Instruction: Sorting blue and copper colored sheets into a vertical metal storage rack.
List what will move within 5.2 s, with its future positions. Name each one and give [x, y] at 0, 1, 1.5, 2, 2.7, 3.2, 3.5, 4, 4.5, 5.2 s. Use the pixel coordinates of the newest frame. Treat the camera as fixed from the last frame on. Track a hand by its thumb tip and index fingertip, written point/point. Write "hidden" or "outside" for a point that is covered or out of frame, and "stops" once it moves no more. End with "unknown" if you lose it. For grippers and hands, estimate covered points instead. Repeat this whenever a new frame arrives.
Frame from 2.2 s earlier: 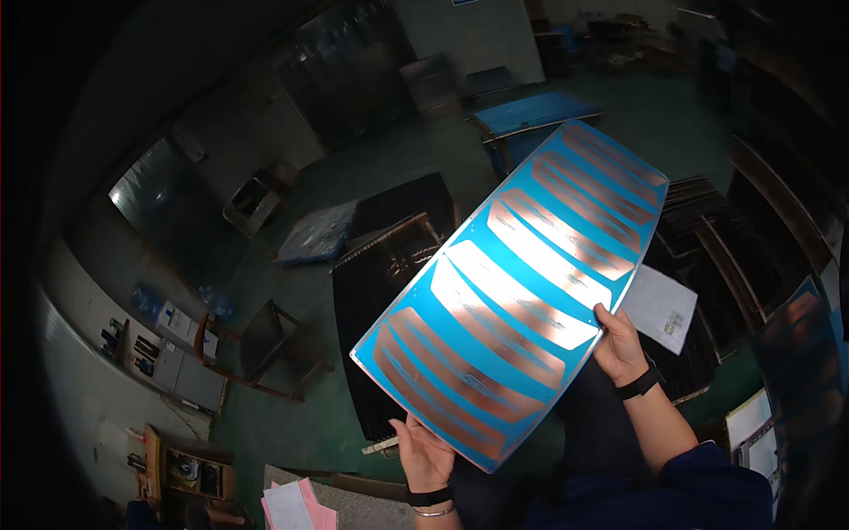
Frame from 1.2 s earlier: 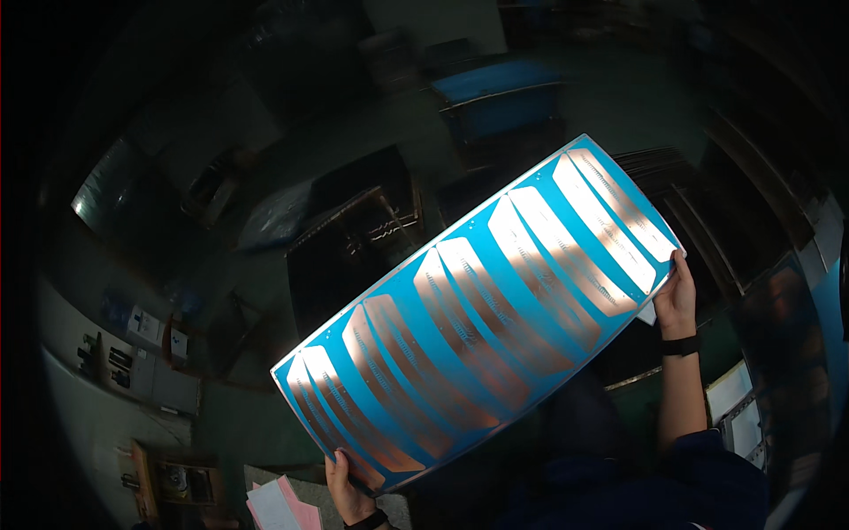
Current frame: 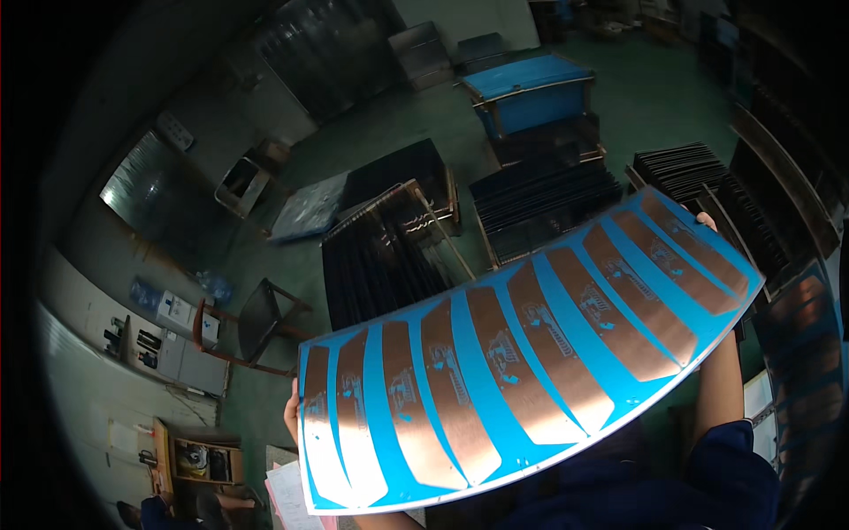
blue sheet with copper stripes: [528, 355] [399, 276] [485, 216] [538, 199] [570, 304] [561, 311] [557, 308] [553, 303] [541, 317] [573, 331]
left hand: [302, 398]/[311, 383] [392, 384]/[391, 356] [425, 379]/[435, 352] [424, 401]/[439, 384] [401, 394]/[408, 371] [398, 387]/[405, 366] [397, 394]/[402, 375] [359, 420]/[363, 411] [343, 430]/[343, 426] [384, 421]/[377, 400]
right hand: [716, 239]/[702, 221] [623, 321]/[595, 308] [605, 268]/[582, 250] [626, 248]/[613, 226] [753, 262]/[739, 249] [752, 267]/[736, 255] [748, 266]/[733, 253] [719, 274]/[706, 250] [697, 259]/[681, 248] [731, 237]/[715, 214]

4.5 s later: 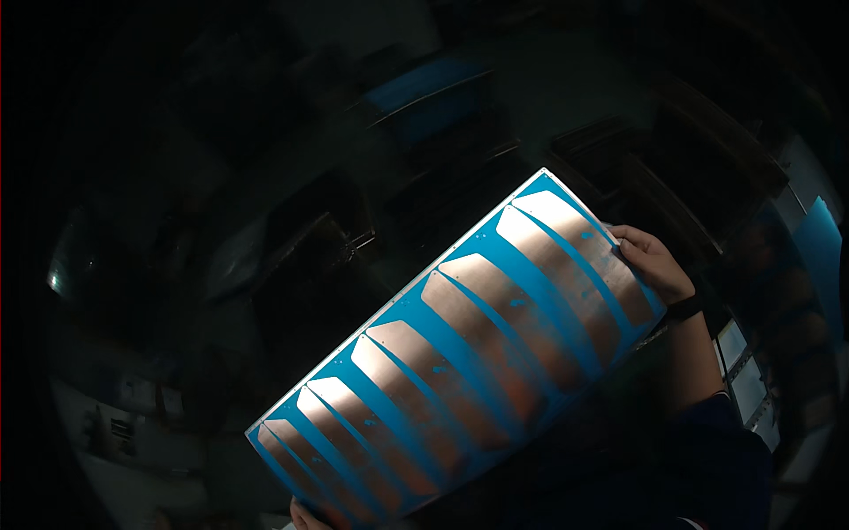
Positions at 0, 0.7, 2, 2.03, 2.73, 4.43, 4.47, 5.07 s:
blue sheet with copper stripes: [454, 351] [491, 362] [318, 318] [318, 317] [328, 316] hidden hidden hidden
blue sheet with copper stripes: hidden hidden hidden hidden hidden [459, 360] [464, 357] [496, 347]
left hand: [298, 498]/[299, 493] [329, 485]/[317, 464] [330, 434]/[328, 425] [326, 427]/[324, 419] [378, 378]/[371, 379] [374, 481]/[372, 463] [372, 482]/[370, 464] [357, 491]/[360, 485]
right hand: [628, 241]/[607, 232] [665, 206]/[641, 184] [361, 307]/[347, 266] [347, 312]/[334, 273] [324, 294]/[320, 280] [625, 235]/[609, 225] [637, 231]/[621, 221] [686, 238]/[659, 219]

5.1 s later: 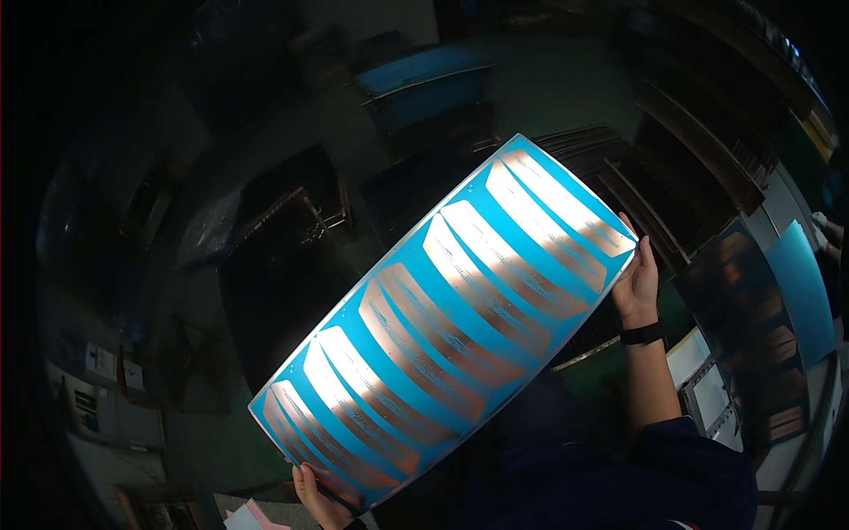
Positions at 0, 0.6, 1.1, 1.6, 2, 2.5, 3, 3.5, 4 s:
blue sheet with copper stripes: [444, 322] [455, 315] [433, 345] [472, 378] [480, 352] [461, 334] [453, 335] [456, 305] [455, 298]
left hand: [303, 465]/[306, 459] [303, 475]/[311, 475] [277, 478]/[280, 469] [252, 459]/[244, 448] [297, 456]/[305, 426] [319, 447]/[317, 416] [321, 452]/[312, 425] [306, 469]/[301, 450] [294, 481]/[286, 468]
right hand: [646, 236]/[619, 216] [643, 239]/[615, 219] [620, 235]/[600, 232] [674, 230]/[660, 209] [666, 241]/[651, 227] [658, 253]/[644, 241] [640, 255]/[627, 245] [637, 252]/[623, 235] [661, 225]/[620, 207]

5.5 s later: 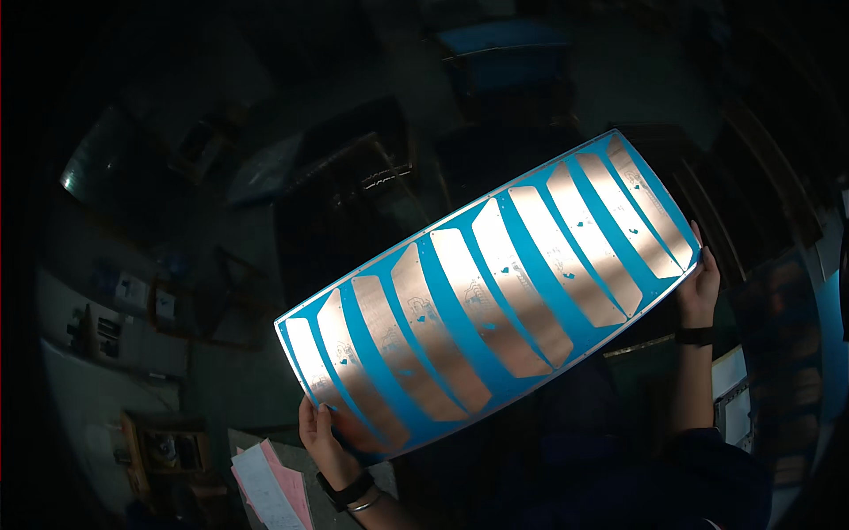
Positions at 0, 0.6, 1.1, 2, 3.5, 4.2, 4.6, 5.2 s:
blue sheet with copper stripes: [488, 294] [491, 306] [522, 320] [455, 149] [359, 214] [359, 218] hidden hidden
left hand: [322, 405]/[317, 387] [296, 411]/[299, 398] [321, 422]/[309, 414] [409, 355]/[416, 340] [392, 300]/[388, 307] [393, 300]/[390, 307] [402, 301]/[397, 305] [256, 370]/[266, 350]
right hand: [707, 246]/[691, 224] [693, 228]/[675, 220] [720, 229]/[705, 213] [530, 232]/[516, 211] [374, 206]/[357, 172] [372, 207]/[358, 175] [401, 260]/[385, 236] [449, 213]/[436, 203]

